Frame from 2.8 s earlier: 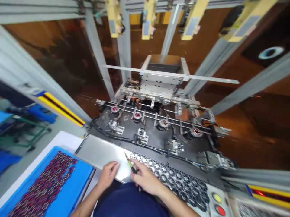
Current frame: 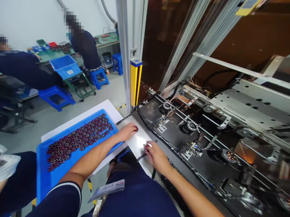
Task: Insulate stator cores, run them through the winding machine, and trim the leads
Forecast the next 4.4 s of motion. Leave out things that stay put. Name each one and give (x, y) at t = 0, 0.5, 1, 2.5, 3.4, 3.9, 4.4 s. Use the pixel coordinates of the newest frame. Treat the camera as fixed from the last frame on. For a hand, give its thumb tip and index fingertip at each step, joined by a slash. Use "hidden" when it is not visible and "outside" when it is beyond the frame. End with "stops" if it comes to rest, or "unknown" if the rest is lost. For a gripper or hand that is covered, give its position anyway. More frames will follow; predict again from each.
red wound stator: (135, 128) hidden hidden (132, 133) stops
red wound stator: (147, 146) (142, 139) stops
copper wound stator: (231, 157) (231, 157) (234, 155) (205, 162) (156, 147) (151, 143) (128, 138)
copper wound stator: outside outside outside (281, 198) (280, 199) outside (155, 154)
left hand: (139, 131)/(138, 129) (148, 135)/(148, 133) (235, 157)/(237, 153) (210, 169)/(206, 169) (159, 154)/(156, 151) (154, 148)/(152, 146) (131, 143)/(130, 139)
right hand: (147, 148)/(146, 148) (179, 159)/(176, 152) outside (276, 197)/(277, 196) (277, 199)/(278, 197) outside (152, 157)/(153, 154)

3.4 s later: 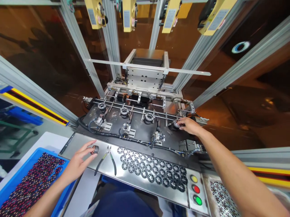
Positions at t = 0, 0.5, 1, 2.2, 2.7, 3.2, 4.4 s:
copper wound stator: (95, 149) (89, 149) (78, 158) stops
copper wound stator: (177, 124) (179, 124) (103, 154) (88, 159) stops
unwound stator core: hidden hidden hidden (111, 175) (65, 191) (74, 184) (103, 106)
left hand: (96, 153)/(97, 151) (90, 151)/(92, 150) (82, 160)/(81, 158) (90, 175)/(93, 169) (49, 191)/(71, 177) (68, 192)/(81, 170) (77, 152)/(75, 146)
right hand: (175, 125)/(176, 124) (171, 114)/(171, 117) (101, 159)/(101, 155) (110, 173)/(108, 172) (70, 191)/(55, 192) (76, 183)/(76, 191) (101, 107)/(101, 106)

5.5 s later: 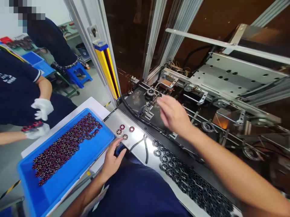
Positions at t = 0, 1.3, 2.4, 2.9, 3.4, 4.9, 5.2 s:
unwound stator core: (157, 153) (153, 165) (174, 106) stops
unwound stator core: (163, 159) (163, 159) (163, 159) (163, 159) (163, 159) (173, 183) (170, 190)
left hand: (125, 148)/(123, 138) (153, 172)/(153, 158) (145, 143)/(144, 142) (147, 144)/(147, 143) (144, 146)/(145, 144) (181, 201)/(173, 176) (179, 202)/(182, 190)
right hand: (160, 112)/(154, 101) (158, 173)/(157, 167) (175, 107)/(174, 108) (173, 107)/(172, 106) (172, 108)/(172, 107) (185, 193)/(195, 192) (195, 207)/(180, 204)

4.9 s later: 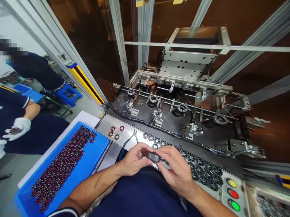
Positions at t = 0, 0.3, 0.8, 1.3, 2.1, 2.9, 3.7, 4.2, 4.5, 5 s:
unwound stator core: (153, 157) (152, 163) (186, 105) (181, 108) stops
unwound stator core: (159, 158) (159, 158) (159, 158) (157, 159) (149, 151) (145, 163) (222, 118) (219, 118) (221, 118) (222, 119)
left hand: (152, 162)/(151, 150) (153, 166)/(158, 158) (154, 161)/(157, 155) (156, 163)/(159, 159) (151, 152)/(152, 147) (146, 170)/(148, 157) (143, 151)/(143, 138) (145, 151)/(145, 139) (146, 152)/(146, 141) (144, 149)/(143, 138)
right hand: (158, 159)/(155, 148) (160, 162)/(153, 166) (186, 104)/(184, 111) (181, 108)/(181, 108) (184, 106)/(182, 106) (153, 167)/(144, 167) (224, 116)/(222, 113) (218, 118)/(217, 115) (220, 118)/(220, 115) (230, 129)/(218, 117)

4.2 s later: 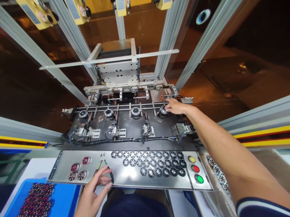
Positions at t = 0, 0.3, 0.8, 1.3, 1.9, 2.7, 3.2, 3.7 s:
left hand: (108, 182)/(107, 165) (108, 183)/(107, 168) (105, 181)/(103, 166) (95, 188)/(94, 174) (85, 201)/(83, 187) (71, 150)/(75, 141) (83, 119)/(82, 114) (84, 172)/(87, 163)
right hand: (163, 110)/(162, 107) (163, 110)/(163, 107) (171, 116)/(161, 109) (149, 114)/(133, 113) (119, 115)/(106, 115) unknown

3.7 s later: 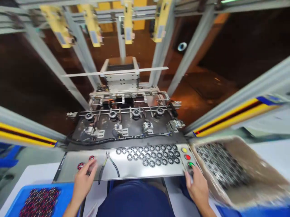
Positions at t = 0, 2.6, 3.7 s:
left hand: (96, 164)/(95, 158) (75, 161)/(73, 162) (72, 161)/(75, 162)
right hand: (186, 171)/(191, 160) (178, 160)/(179, 153) (181, 161)/(182, 153)

